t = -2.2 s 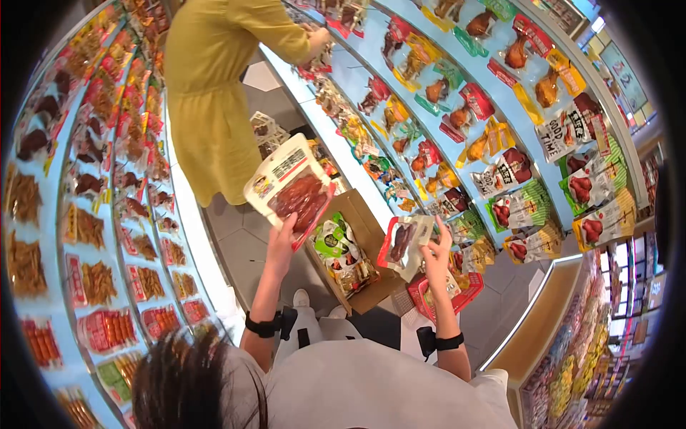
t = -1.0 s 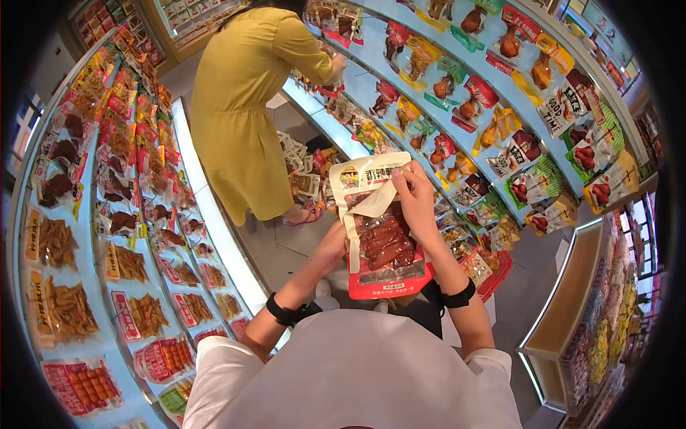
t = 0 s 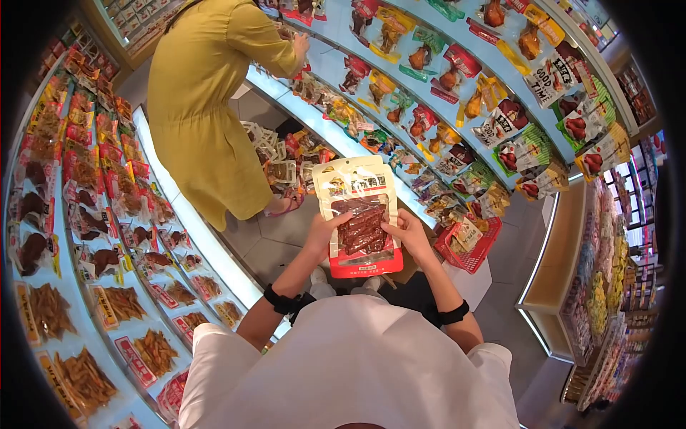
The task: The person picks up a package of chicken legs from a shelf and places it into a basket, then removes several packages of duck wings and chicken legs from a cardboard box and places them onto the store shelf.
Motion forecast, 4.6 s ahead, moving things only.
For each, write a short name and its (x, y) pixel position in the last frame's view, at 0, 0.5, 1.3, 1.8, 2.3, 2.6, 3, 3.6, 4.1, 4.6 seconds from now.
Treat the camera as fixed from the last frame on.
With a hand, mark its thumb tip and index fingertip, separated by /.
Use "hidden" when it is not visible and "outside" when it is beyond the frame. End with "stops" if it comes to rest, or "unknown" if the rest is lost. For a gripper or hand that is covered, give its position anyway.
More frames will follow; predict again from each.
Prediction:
red and cream duck wing package: (341, 209) (349, 209) (358, 206) (373, 208) (363, 201) (357, 196) hidden hidden hidden hidden
red and cream duck wing package: (360, 220) (383, 223) (410, 216) (422, 191) (392, 216) (378, 203) (341, 165) (332, 114) (300, 72) hidden
left hand: (350, 214)/(351, 204) (349, 202)/(365, 206) (349, 198)/(357, 201) (372, 206)/(374, 209) (369, 196)/(382, 200) (362, 192)/(366, 188) (323, 160)/(321, 146) (299, 153)/(300, 142) (331, 178)/(332, 173) (331, 210)/(320, 194)
right hand: (385, 224)/(386, 216) (408, 225)/(409, 218) (436, 219)/(432, 215) (452, 199)/(447, 194) (418, 217)/(413, 212) (404, 201)/(402, 194) (364, 162)/(359, 161) (360, 142)/(361, 135) (408, 184)/(405, 182) (426, 249)/(422, 251)

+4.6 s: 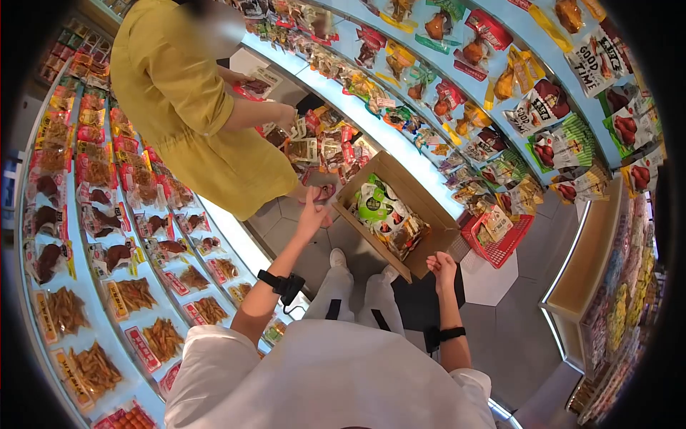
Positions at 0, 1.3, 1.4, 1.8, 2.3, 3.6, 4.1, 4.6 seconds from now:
open cardboard box: (394, 216) (394, 216) (394, 216) (393, 228) (395, 234) (373, 214) (365, 217) (371, 216)
left hand: (329, 208)/(319, 188) (382, 279)/(381, 266) (384, 273)/(384, 259) (378, 273)/(377, 262) (376, 282)/(375, 272) (359, 259)/(358, 254) (344, 264)/(344, 260) (333, 262)/(329, 257)
right hand: (440, 252)/(436, 253) (413, 263)/(417, 255) (413, 260)/(417, 250) (413, 252)/(414, 244) (416, 265)/(420, 257) (433, 263)/(432, 264) (433, 272)/(434, 272) (419, 258)/(430, 253)

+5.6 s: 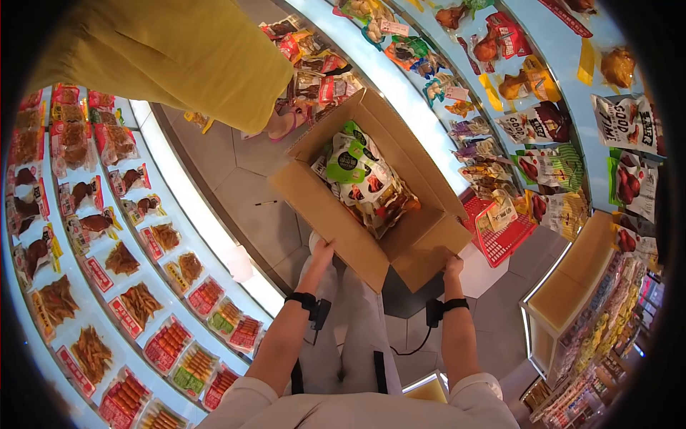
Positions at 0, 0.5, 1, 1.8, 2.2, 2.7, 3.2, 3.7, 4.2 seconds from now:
green and white Orleans chicken pouch: (356, 166) (351, 164) (353, 163) (272, 191) (268, 197) (272, 220) (274, 223) (281, 250) (368, 269)
green and white Orleans chicken pouch: hidden hidden hidden (351, 167) (351, 166) (353, 169) (353, 170) (472, 315) hidden
left hand: (334, 240)/(332, 238) (328, 247)/(328, 248) (328, 244)/(326, 249) (253, 182)/(256, 175) (248, 189)/(255, 181) (256, 215)/(256, 208) (255, 221)/(254, 209) (193, 335)/(202, 292) unknown
right hand: (446, 251)/(448, 252) (367, 163)/(378, 158) (371, 156)/(371, 152) (367, 172)/(377, 167) (375, 158)/(376, 158) (375, 172)/(379, 167) (379, 177)/(384, 168) (492, 319)/(492, 297) unknown

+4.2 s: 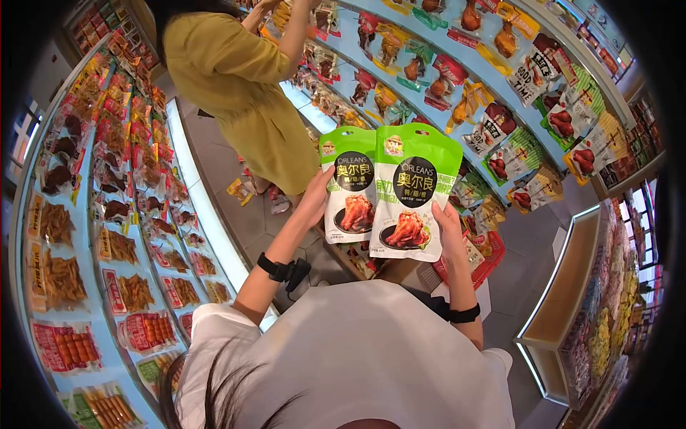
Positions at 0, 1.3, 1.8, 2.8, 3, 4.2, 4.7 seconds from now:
green and white Orleans chicken pouch: (349, 186) (344, 232) (373, 187) hidden hidden hidden hidden
green and white Orleans chicken pouch: (414, 193) (377, 207) (406, 182) (408, 204) (395, 203) (348, 147) (331, 114)
left hand: (333, 168)/(340, 164) (355, 195)/(357, 183) outside (387, 205)/(383, 190) (383, 203)/(375, 190) (335, 154)/(338, 147) (301, 123)/(308, 121)
right hand: (434, 204)/(426, 195) (395, 211)/(387, 206) (423, 188)/(416, 183) (429, 208)/(422, 201) (414, 210)/(408, 204) (363, 158)/(364, 153) (335, 144)/(339, 138)

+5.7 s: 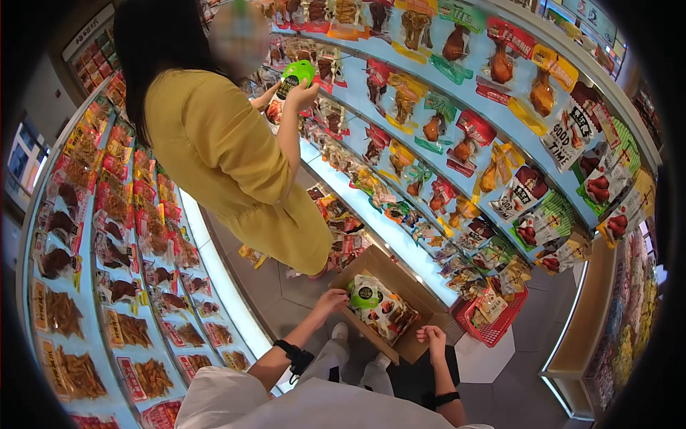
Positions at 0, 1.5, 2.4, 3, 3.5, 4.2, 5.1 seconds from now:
left hand: (344, 295)/(345, 292) (280, 324)/(283, 319) (262, 321)/(264, 316) (292, 329)/(295, 326) (351, 319)/(351, 315) (349, 326)/(351, 324) (348, 326)/(350, 323)
right hand: (429, 327)/(423, 328) (404, 336)/(399, 339) (379, 336)/(375, 338) (390, 352)/(385, 354) (402, 340)/(400, 344) (389, 316)/(392, 315) (372, 324)/(372, 322)

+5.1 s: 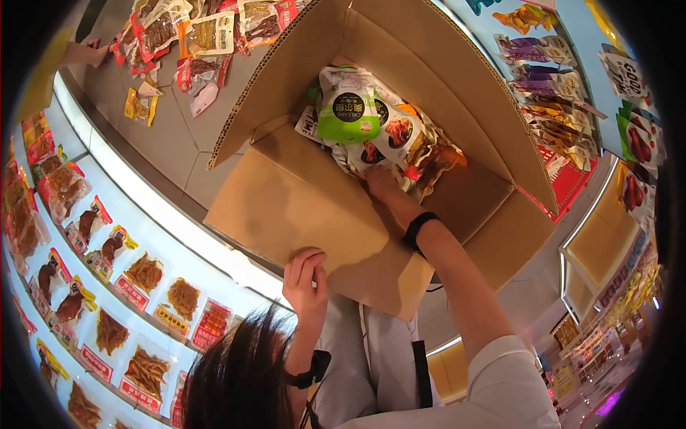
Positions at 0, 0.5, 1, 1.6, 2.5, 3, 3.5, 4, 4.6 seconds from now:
open cardboard box: (377, 156) (410, 159) stops
orange and cream duck wing package: hidden (432, 180) (343, 283) (282, 229) outside outside hidden hidden hidden
orange and cream duck wing package: hidden hidden (482, 197) (440, 160) (590, 374) hidden hidden hidden hidden
left hand: (317, 263)/(322, 257) (335, 276)/(335, 269) (300, 308)/(289, 297) (254, 273)/(248, 260) outside/(420, 416) outside unknown
right hand: (373, 179)/(372, 174) (467, 191)/(457, 178) (435, 308)/(424, 299) (438, 169)/(440, 174) (578, 395)/(578, 381) outside unknown

